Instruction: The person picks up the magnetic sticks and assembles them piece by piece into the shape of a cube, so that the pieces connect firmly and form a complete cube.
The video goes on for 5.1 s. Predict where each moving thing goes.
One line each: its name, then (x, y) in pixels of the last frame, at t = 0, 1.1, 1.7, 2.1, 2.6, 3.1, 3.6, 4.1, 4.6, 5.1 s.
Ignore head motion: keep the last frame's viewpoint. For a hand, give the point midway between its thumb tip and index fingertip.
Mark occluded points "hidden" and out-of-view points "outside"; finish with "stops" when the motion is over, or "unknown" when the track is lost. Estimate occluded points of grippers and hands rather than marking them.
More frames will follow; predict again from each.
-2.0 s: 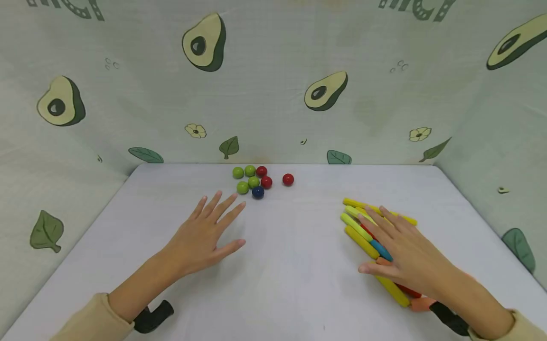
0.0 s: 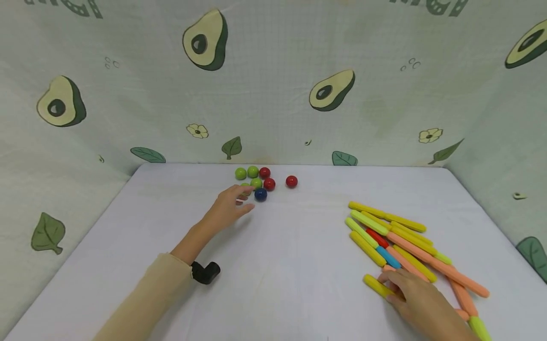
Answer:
dark blue ball: (261, 194) (264, 197) (260, 204) (258, 215) (255, 230) (255, 238) (254, 241) stops
yellow magnetic stick: (382, 289) (384, 289) (383, 291) (383, 292) (383, 291) (381, 293) (377, 283) (355, 252) (309, 234) (282, 233)
left hand: (254, 198) (267, 197) (263, 206) (260, 218) (257, 233) (259, 241) (257, 245) stops
right hand: (387, 297) (388, 299) (386, 302) (385, 302) (384, 302) (383, 304) (378, 289) (357, 258) (309, 239) (280, 239)

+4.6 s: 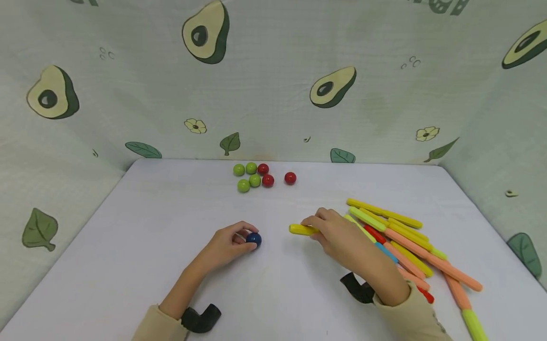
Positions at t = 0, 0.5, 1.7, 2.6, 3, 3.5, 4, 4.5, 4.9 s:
yellow magnetic stick: (309, 231) (282, 230) (279, 237) stops
red ball: (291, 178) (291, 178) (291, 178) (291, 178) (291, 178) (290, 177) (289, 177) (288, 183) (291, 195)
right hand: (309, 236) (281, 236) (281, 246) (286, 232) (294, 194) (294, 178) (291, 177) (290, 183) (293, 196)

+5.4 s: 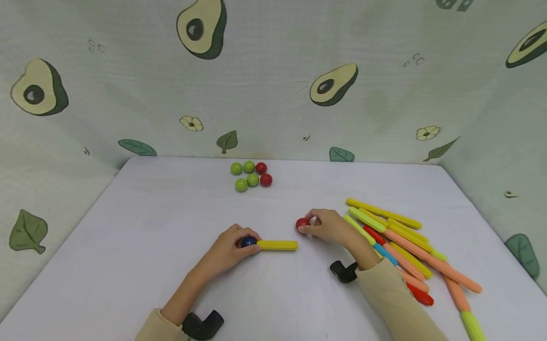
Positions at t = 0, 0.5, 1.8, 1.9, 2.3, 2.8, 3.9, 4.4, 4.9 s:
red ball: (303, 225) (307, 248) stops
yellow magnetic stick: (368, 242) (368, 242) (368, 242) (368, 242) (368, 242) (364, 246) (362, 242) (357, 232) (331, 227)
right hand: (305, 229) (309, 254) (316, 247) (322, 241) (352, 234) (361, 240) (361, 242) (357, 228) (332, 225)

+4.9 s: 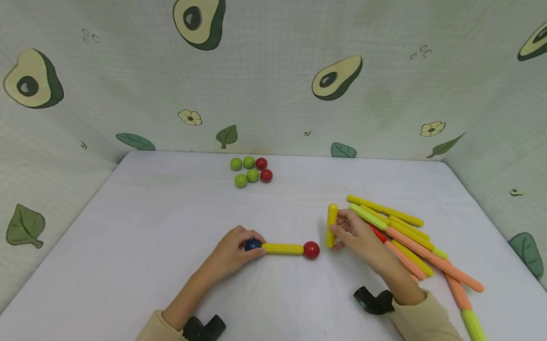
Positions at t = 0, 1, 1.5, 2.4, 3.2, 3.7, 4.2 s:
yellow magnetic stick: (332, 225) (316, 227) stops
green ball: (241, 181) (241, 181) (241, 181) (242, 181) (246, 185) (264, 195) (291, 193)
left hand: (266, 252) (270, 257) (270, 256) (239, 183) (247, 184) (267, 195) (293, 192)
right hand: (333, 223) (316, 232) stops

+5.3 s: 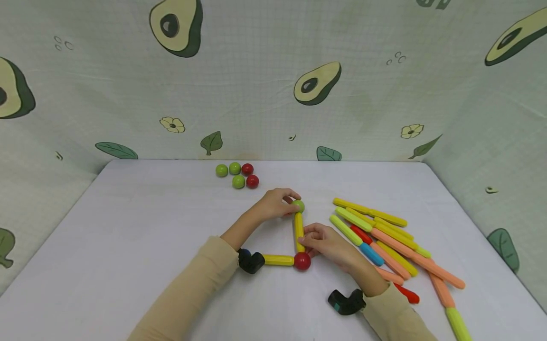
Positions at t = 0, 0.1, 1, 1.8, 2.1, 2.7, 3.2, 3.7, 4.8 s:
dark blue ball: (243, 260) (243, 260) (243, 243) (232, 231) (229, 225) stops
yellow magnetic stick: (275, 260) (275, 260) (270, 252) (253, 249) (245, 247) (239, 248) stops
red ball: (302, 260) (302, 260) (297, 261) (276, 266) (262, 269) (247, 277) stops
yellow magnetic stick: (299, 232) (299, 232) (302, 235) (295, 248) (286, 255) (275, 265) stops
green ball: (298, 206) (298, 205) (307, 212) (315, 230) (312, 240) (304, 254) stops
left hand: (302, 206) (302, 205) (247, 243) (232, 233) (229, 226) stops
right hand: (301, 239) (302, 239) (306, 236) (292, 253) (283, 263) (272, 275) (303, 246) (346, 230) (347, 247)

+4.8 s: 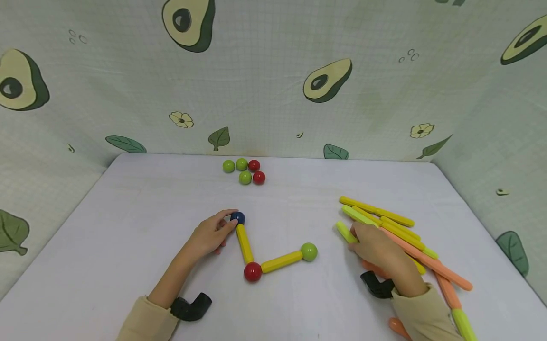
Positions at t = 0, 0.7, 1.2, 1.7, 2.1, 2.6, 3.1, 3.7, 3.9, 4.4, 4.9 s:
yellow magnetic stick: (281, 261) (281, 261) (281, 261) (280, 267) (276, 271) stops
green ball: (309, 252) (309, 252) (309, 252) (309, 259) (305, 266) stops
lime green magnetic stick: (350, 239) (333, 222) (316, 219) (305, 229) (301, 235) stops
green ball: (245, 177) (245, 177) (245, 177) (245, 177) (245, 177) (245, 177) (245, 177) (245, 181) (254, 183) (293, 208) (295, 213)
left hand: (236, 220) (236, 220) (237, 220) (238, 220) (238, 220) (236, 220) (239, 181) (248, 181) (258, 183) (297, 208) (292, 207)
right hand: (353, 245) (334, 226) (316, 226) (307, 236) (303, 242) (302, 243) unknown

